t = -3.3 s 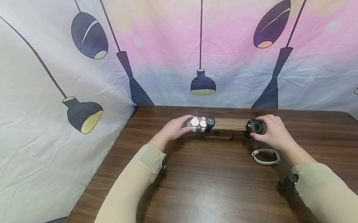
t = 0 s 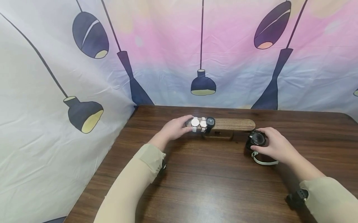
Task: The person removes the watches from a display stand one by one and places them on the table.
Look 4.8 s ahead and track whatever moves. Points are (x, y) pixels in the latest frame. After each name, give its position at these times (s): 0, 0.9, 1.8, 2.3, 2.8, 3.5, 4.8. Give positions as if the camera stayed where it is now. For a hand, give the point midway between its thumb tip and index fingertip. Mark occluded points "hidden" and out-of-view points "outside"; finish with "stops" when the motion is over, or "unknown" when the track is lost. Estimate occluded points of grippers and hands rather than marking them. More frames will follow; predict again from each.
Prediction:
chunky round black watch: (256, 141) (244, 146) (236, 148) (235, 149) (234, 150) (235, 151) (233, 156)
right hand: (250, 140) (238, 145) (231, 147) (230, 148) (229, 149) (232, 151) (233, 155)

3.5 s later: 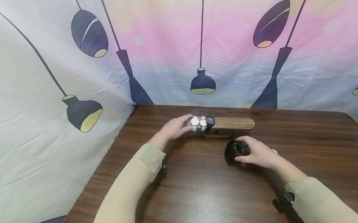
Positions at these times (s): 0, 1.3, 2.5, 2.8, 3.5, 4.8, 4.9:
right hand: (231, 150) (232, 154) (231, 152) (231, 151) (232, 146) (231, 132) (231, 130)

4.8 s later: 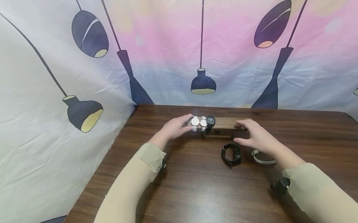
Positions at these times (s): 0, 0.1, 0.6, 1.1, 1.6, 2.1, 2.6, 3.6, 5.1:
right hand: (232, 131) (232, 130) (232, 126) (231, 125) (230, 123) (231, 121) (229, 123) (225, 124) (224, 124)

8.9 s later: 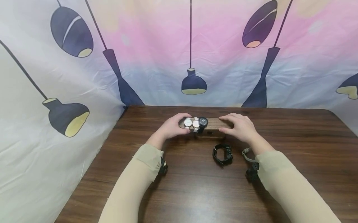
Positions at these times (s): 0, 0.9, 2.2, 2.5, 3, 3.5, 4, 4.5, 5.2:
white-faced watch with pale gray strap: (187, 123) (186, 123) (178, 123) (178, 123) (177, 124) (176, 125) (174, 125) (175, 128) (181, 135)
left hand: (186, 124) (185, 124) (177, 123) (176, 124) (175, 125) (174, 126) (172, 125) (172, 129) (178, 138)

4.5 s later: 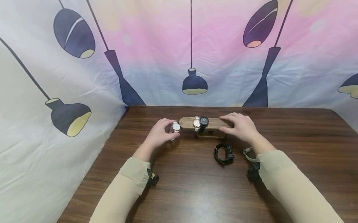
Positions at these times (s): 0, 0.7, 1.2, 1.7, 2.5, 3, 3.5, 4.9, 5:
white-faced watch with pale gray strap: (176, 128) (182, 135) (186, 142) (189, 143) (194, 146) (197, 148) (197, 149) stops
left hand: (174, 129) (179, 138) (183, 142) (186, 144) (191, 147) (194, 149) (195, 151) stops

